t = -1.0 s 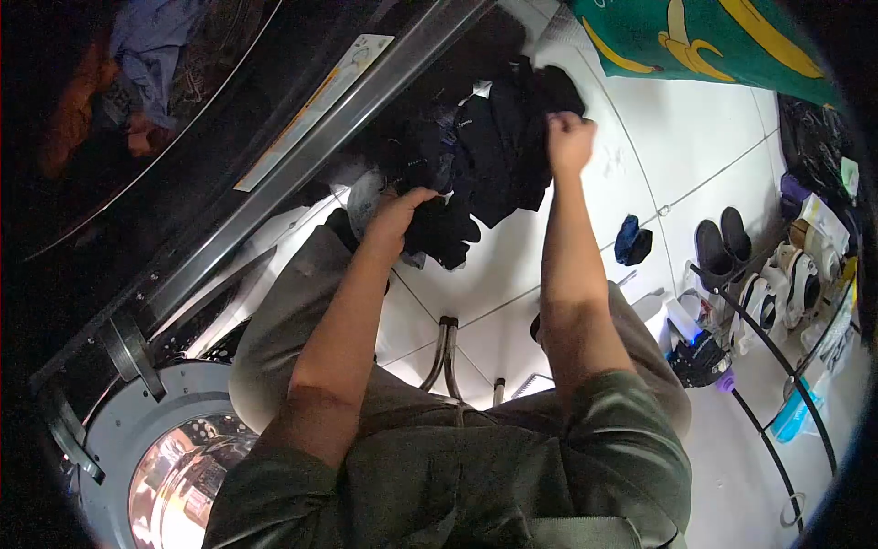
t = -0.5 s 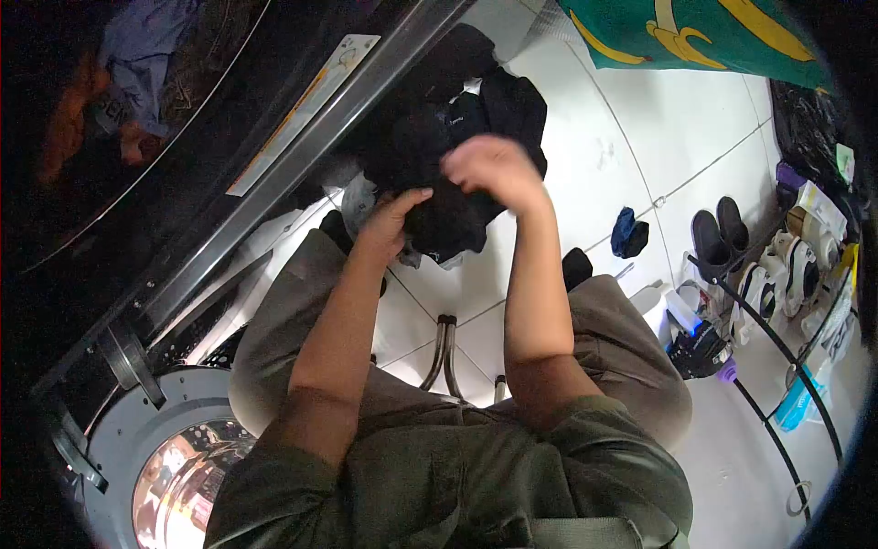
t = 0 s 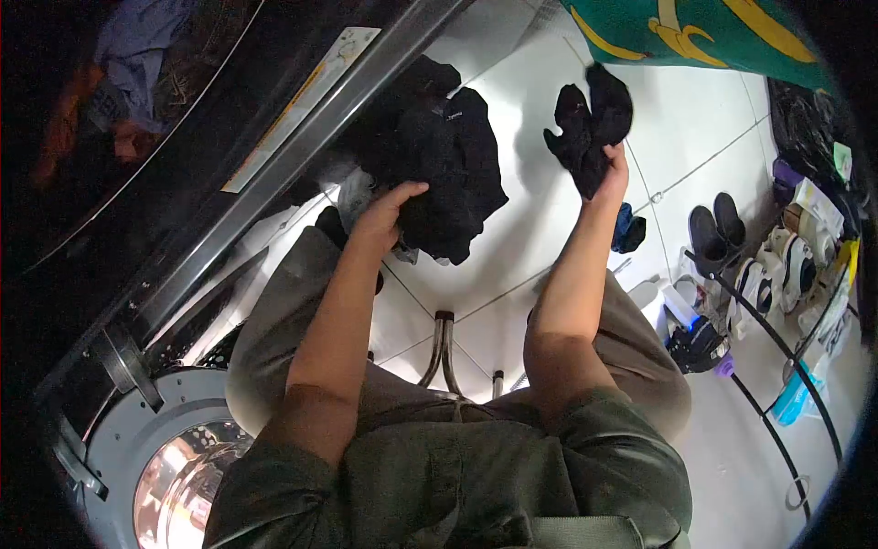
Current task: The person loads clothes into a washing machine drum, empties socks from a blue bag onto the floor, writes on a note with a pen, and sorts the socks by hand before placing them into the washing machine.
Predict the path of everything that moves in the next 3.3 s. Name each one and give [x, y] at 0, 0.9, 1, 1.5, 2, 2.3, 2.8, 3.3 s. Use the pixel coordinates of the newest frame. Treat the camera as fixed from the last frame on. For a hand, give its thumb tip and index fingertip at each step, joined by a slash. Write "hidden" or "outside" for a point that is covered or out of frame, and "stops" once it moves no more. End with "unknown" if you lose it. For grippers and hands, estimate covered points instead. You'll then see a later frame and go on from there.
bundle of black socks: [439, 199] [396, 239] [393, 239] [432, 238] hidden [98, 133] [73, 152] [87, 132]
small bunch of black socks: [591, 126] [504, 149] [485, 146] hidden hidden hidden hidden hidden
left hand: [424, 185]/[424, 179] [370, 214]/[378, 207] [370, 217]/[378, 214] [426, 220]/[435, 171] unknown
right hand: [603, 143]/[597, 121] [516, 158]/[533, 148] [485, 176]/[504, 160] [493, 216]/[479, 169] [508, 165]/[502, 138] [468, 154]/[465, 136] [479, 163]/[472, 144] [484, 157]/[478, 149]

